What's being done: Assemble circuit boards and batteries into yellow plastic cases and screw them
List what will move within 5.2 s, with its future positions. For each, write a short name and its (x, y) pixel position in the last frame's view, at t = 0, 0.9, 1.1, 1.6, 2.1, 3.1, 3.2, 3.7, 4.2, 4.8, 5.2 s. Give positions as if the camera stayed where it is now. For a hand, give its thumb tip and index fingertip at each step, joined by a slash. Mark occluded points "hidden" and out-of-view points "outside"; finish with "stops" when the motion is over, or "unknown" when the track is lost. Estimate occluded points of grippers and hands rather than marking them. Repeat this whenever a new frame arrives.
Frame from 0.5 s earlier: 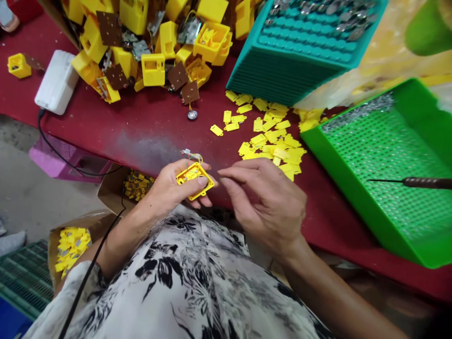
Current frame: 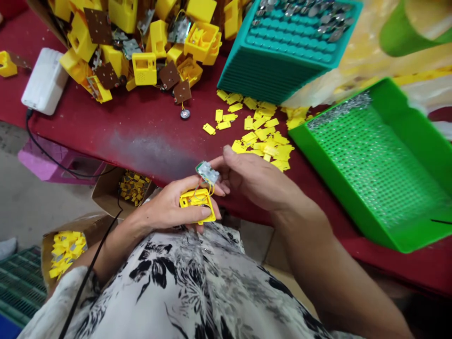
yellow plastic case: (198, 205) (181, 195) (176, 198) (183, 205) (192, 204) (197, 190) (198, 189) (201, 189) (202, 190) (196, 194) (199, 200)
small circuit board: (208, 172) (186, 172) (178, 213) (179, 233) (186, 231) (196, 201) (197, 197) (201, 195) (201, 194) (195, 197) (198, 201)
left hand: (223, 212)/(221, 197) (186, 183)/(193, 183) (175, 194)/(192, 187) (191, 213)/(207, 194) (197, 206)/(215, 187) (206, 195)/(210, 176) (202, 196)/(209, 174) (203, 210)/(215, 171) (202, 217)/(215, 170) (204, 201)/(210, 172) (203, 201)/(210, 179)
right hand: (213, 155)/(207, 182) (191, 181)/(180, 178) (189, 216)/(169, 217) (186, 234)/(190, 245) (195, 234)/(199, 243) (207, 198)/(199, 199) (207, 192)/(200, 196) (211, 189)/(203, 195) (211, 187)/(199, 194) (208, 189)/(193, 186) (209, 195)/(197, 199)

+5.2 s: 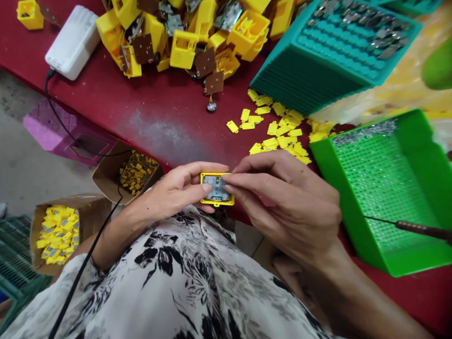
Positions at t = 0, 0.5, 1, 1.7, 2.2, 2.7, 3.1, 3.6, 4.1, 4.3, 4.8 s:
yellow plastic case: (217, 188) (231, 184) (236, 192) (245, 200) (252, 213) (244, 228) (255, 243) (258, 238) (260, 244) (260, 250) (256, 257)
small circuit board: (217, 188) (230, 185) (237, 192) (248, 200) (255, 215) (246, 230) (257, 245) (258, 239) (260, 244) (260, 250) (255, 258)
left hand: (225, 188)/(231, 171) (235, 188)/(240, 168) (244, 190)/(250, 177) (259, 202)/(262, 189) (267, 221)/(267, 201) (261, 237)/(264, 216) (279, 263)/(271, 231) (270, 247)/(275, 229) (276, 256)/(278, 232) (280, 265)/(277, 235) (275, 277)/(273, 245)
right hand: (231, 183)/(220, 185) (243, 184)/(236, 182) (249, 193)/(245, 195) (262, 203)/(260, 206) (270, 217)/(267, 218) (263, 236)/(256, 239) (272, 248)/(269, 251) (269, 245)/(283, 241) (264, 239)/(269, 240) (267, 245)/(270, 246) (259, 250)/(265, 254)

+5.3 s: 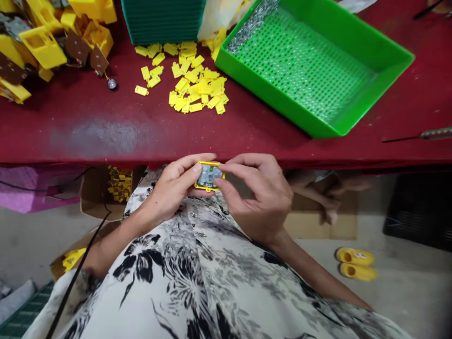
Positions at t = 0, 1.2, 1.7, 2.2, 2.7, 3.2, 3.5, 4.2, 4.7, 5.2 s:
yellow plastic case: (210, 176) (209, 156) (209, 151) (204, 154) (203, 147) (203, 148) (201, 150) (201, 144) (197, 144) (195, 141)
small circuit board: (210, 176) (209, 155) (210, 150) (203, 152) (203, 148) (203, 148) (201, 150) (201, 144) (197, 149) (195, 147)
left hand: (208, 164)/(216, 158) (211, 151)/(215, 144) (212, 146)/(217, 135) (203, 153)/(211, 141) (209, 141)/(209, 137) (205, 142)/(207, 135) (205, 144)/(207, 136) (200, 142)/(206, 130) (193, 148)/(202, 132) (197, 154)/(201, 130)
right hand: (217, 175)/(217, 168) (219, 150)/(215, 149) (221, 144)/(217, 142) (214, 147)/(210, 151) (214, 140)/(208, 143) (213, 142)/(207, 143) (210, 142)/(205, 146) (212, 139)/(207, 137) (208, 143)/(202, 145) (209, 145)/(201, 146)

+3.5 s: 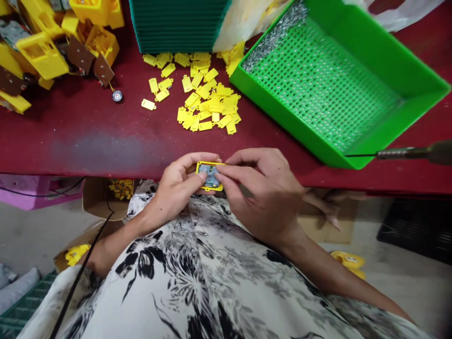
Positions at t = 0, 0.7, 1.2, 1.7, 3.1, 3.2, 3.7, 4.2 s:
yellow plastic case: (210, 176) (211, 170) (207, 170) (206, 169) (197, 177) (197, 177) (196, 180) (206, 179)
small circuit board: (210, 176) (211, 170) (207, 175) (205, 175) (197, 177) (197, 177) (197, 180) (205, 179)
left hand: (215, 172)/(217, 160) (210, 170)/(216, 156) (202, 174)/(212, 157) (206, 183)/(212, 158) (204, 174)/(201, 164) (204, 174)/(200, 164) (205, 176)/(204, 165) (214, 176)/(211, 164)
right hand: (220, 169)/(215, 173) (223, 166)/(217, 163) (219, 171)/(213, 173) (219, 174)/(211, 175) (206, 169)/(202, 172) (206, 168)/(201, 171) (207, 171)/(203, 178) (214, 169)/(212, 175)

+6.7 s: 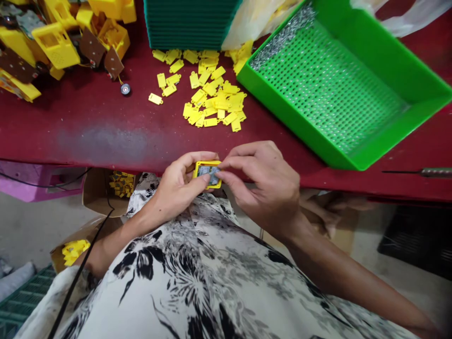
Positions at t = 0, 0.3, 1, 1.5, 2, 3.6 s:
left hand: (218, 176)/(215, 160) (218, 172)/(214, 161) (207, 181)/(214, 161) (206, 179)/(214, 161) (206, 180)/(211, 162) (218, 197)/(217, 165)
right hand: (221, 167)/(217, 171) (218, 167)/(217, 168) (218, 170)/(218, 175) (217, 175)/(211, 176) (215, 171)/(206, 173) (219, 174)/(210, 181)

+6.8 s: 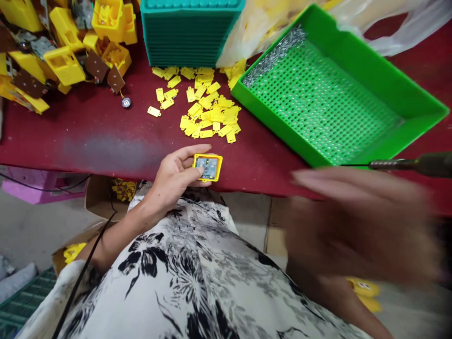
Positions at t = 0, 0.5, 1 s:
yellow plastic case: (207, 168) (209, 164) (210, 157)
small circuit board: (207, 168) (209, 164) (210, 157)
left hand: (210, 169)/(210, 148) (210, 168)/(212, 146) (220, 156)/(214, 138)

